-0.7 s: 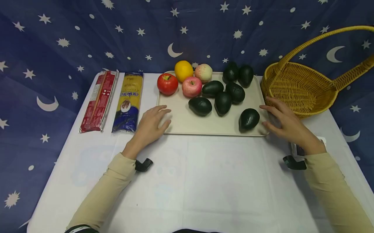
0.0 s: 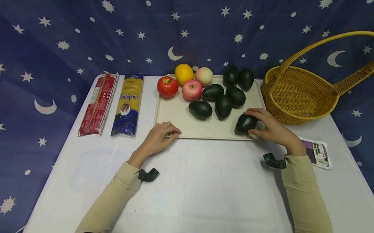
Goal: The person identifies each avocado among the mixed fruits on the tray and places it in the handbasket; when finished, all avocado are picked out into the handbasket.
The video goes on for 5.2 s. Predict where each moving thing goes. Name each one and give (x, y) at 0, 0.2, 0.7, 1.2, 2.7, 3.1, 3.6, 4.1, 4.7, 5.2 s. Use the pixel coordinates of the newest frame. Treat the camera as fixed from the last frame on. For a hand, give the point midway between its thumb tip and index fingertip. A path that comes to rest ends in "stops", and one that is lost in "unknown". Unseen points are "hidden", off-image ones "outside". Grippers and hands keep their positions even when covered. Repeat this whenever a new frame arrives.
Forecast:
dark green avocado: (246, 124) (244, 124) (244, 124) (253, 114) (289, 98) (291, 100) (288, 102) (284, 105) stops
right hand: (246, 124) (244, 123) (242, 123) (252, 115) (289, 95) (294, 96) (290, 99) (286, 103) (287, 102) (288, 100)

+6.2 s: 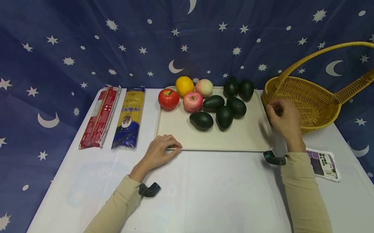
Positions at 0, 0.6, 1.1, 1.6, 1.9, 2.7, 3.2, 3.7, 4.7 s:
dark green avocado: (237, 107) (237, 107) (237, 107) (237, 106) (238, 105) (245, 103) (252, 101) (264, 97) (291, 86)
right hand: (268, 106) (248, 106) (242, 101) (238, 103) (239, 104) (245, 101) (252, 98) (264, 94) (296, 86)

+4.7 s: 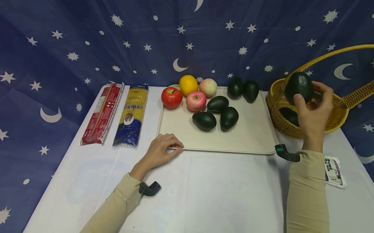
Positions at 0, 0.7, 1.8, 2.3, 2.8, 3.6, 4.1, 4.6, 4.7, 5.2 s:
dark green avocado: (299, 89) (301, 90) (287, 98) (285, 101) (282, 101) stops
right hand: (304, 88) (306, 91) (285, 93) (284, 96) (292, 92) (283, 99) (268, 102) (246, 106) (243, 107) (230, 111)

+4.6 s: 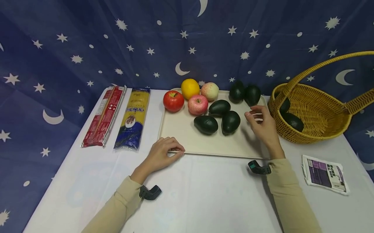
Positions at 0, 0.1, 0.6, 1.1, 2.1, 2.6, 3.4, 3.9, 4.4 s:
dark green avocado: (231, 122) (231, 122) (231, 122) (230, 122) (244, 113) (257, 109) (283, 108) (292, 109) (305, 109)
right hand: (248, 110) (245, 111) (232, 114) (228, 117) (242, 108) (256, 103) (281, 101) (292, 102) (307, 103)

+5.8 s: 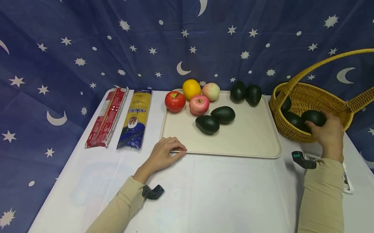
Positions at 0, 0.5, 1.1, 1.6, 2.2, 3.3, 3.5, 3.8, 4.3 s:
dark green avocado: (223, 115) (223, 115) (223, 115) (223, 115) (223, 115) (223, 115) (224, 115) (227, 114) (237, 111)
right hand: (315, 115) (313, 117) (311, 111) (290, 110) (270, 110) (224, 111) (223, 114) (227, 112) (236, 110)

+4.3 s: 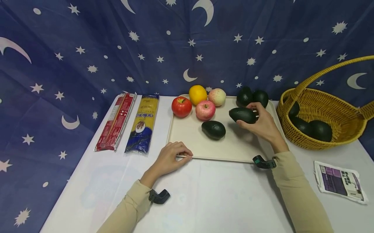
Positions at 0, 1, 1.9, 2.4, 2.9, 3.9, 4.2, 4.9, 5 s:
dark green avocado: (243, 116) (270, 114) (295, 107) (310, 105) (319, 105) (313, 110) (312, 110) (309, 112) (308, 113)
right hand: (242, 115) (270, 110) (295, 105) (312, 102) (322, 101) (316, 105) (314, 105) (315, 110) (315, 111)

